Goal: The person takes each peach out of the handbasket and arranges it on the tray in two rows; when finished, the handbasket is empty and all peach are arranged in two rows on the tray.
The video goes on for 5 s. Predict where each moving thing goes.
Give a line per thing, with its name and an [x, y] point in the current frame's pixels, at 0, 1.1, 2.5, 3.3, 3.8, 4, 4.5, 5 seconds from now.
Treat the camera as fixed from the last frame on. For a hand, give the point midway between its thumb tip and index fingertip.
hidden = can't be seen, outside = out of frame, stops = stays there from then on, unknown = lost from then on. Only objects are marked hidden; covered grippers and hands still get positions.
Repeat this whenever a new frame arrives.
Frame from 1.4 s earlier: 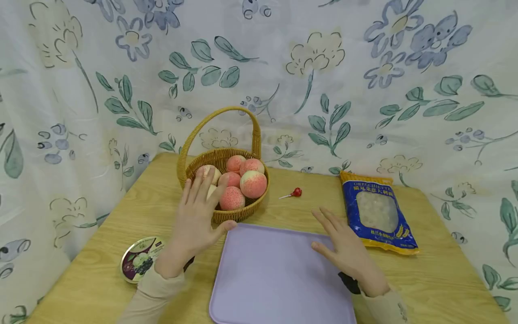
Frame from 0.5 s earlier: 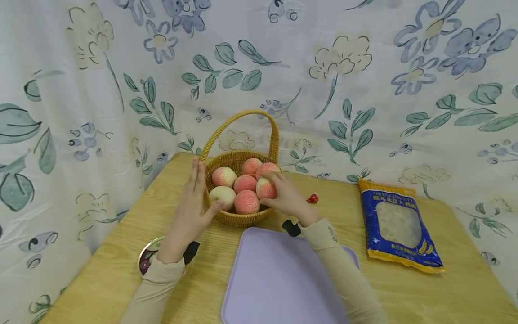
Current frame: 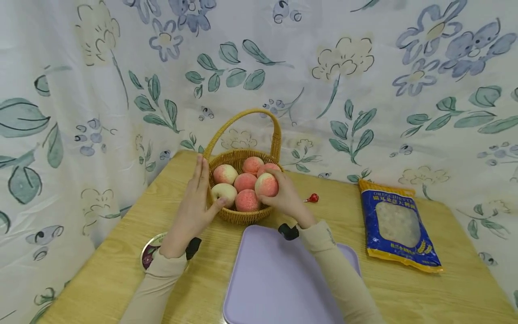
pink and cream peach: [267, 186] [263, 236] [255, 239] stops
pink peach: [248, 201] [248, 201] [248, 201] [246, 201] [246, 198] [250, 193] [283, 206] [289, 230]
right hand: [256, 183] [255, 223] [269, 190] [236, 193] [235, 189] [239, 186] [271, 199] [276, 225]

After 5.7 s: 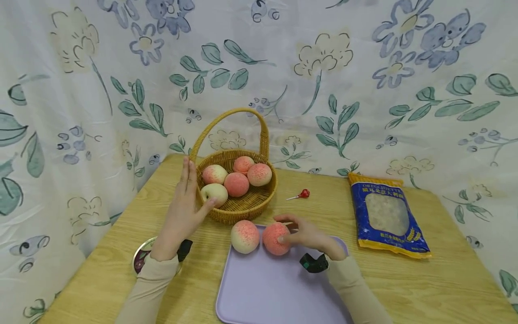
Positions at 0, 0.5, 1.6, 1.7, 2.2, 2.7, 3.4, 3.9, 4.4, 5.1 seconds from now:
speckled pink peach: [260, 175] [260, 175] [257, 175] [257, 176] [258, 177] [263, 168] [306, 220] [307, 240] [307, 242] [305, 248]
right hand: [270, 230] [274, 220] [247, 163] [245, 168] [245, 174] [255, 163] [297, 217] [298, 236] [301, 238] [302, 214]

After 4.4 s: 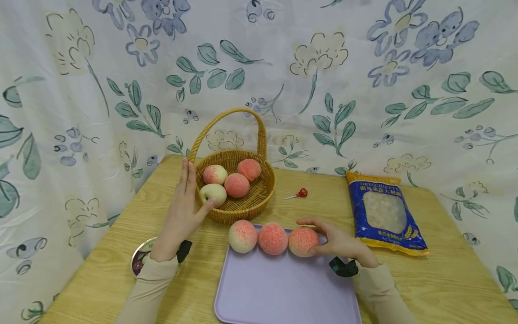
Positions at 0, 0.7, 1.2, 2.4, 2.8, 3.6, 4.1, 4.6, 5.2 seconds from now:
pink peach: [236, 185] [236, 185] [236, 185] [238, 193] [257, 174] [338, 230] [333, 245] stops
right hand: [298, 237] [300, 213] [255, 180] [227, 195] [248, 170] [326, 226] [320, 243] [315, 213] [240, 157]

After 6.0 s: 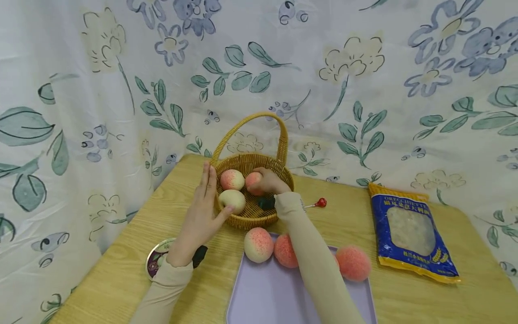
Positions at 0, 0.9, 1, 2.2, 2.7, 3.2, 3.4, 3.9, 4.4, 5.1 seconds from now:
pink peach: [256, 184] [266, 179] [267, 186] [249, 283] [252, 278] stops
pink and cream peach: [232, 180] [232, 180] [232, 180] [232, 180] [232, 180] [232, 180] [232, 180] [233, 182] [236, 180] [253, 168]
right hand: [246, 179] [254, 172] [254, 180] [236, 287] [237, 283] [247, 206] [239, 186] [220, 169] [226, 177] [243, 162]

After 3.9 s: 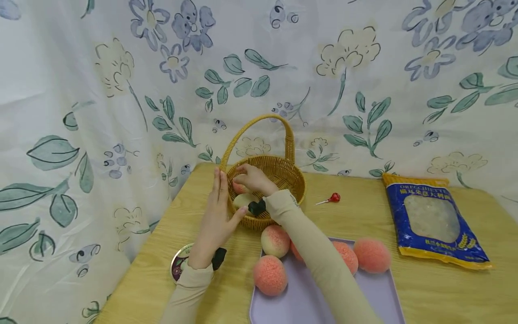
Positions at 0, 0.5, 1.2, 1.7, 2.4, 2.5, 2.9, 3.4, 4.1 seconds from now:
pink and cream peach: [242, 184] [245, 183] [260, 169] [285, 181] [303, 256] [301, 262] [299, 268] [303, 280] [305, 279]
right hand: [229, 174] [236, 180] [250, 165] [276, 175] [289, 250] [287, 257] [285, 265] [286, 279] [277, 210]

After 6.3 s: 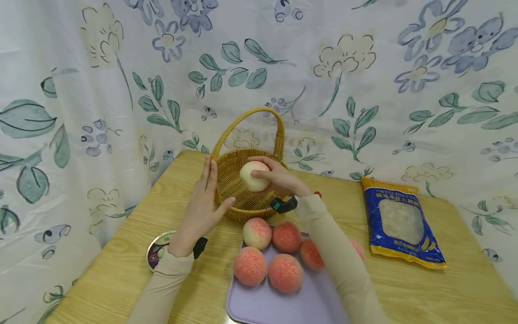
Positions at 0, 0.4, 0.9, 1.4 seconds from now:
cream peach with pink blush: [255, 176] [302, 210] [327, 268] [321, 280]
right hand: [244, 167] [288, 202] [311, 266] [304, 283]

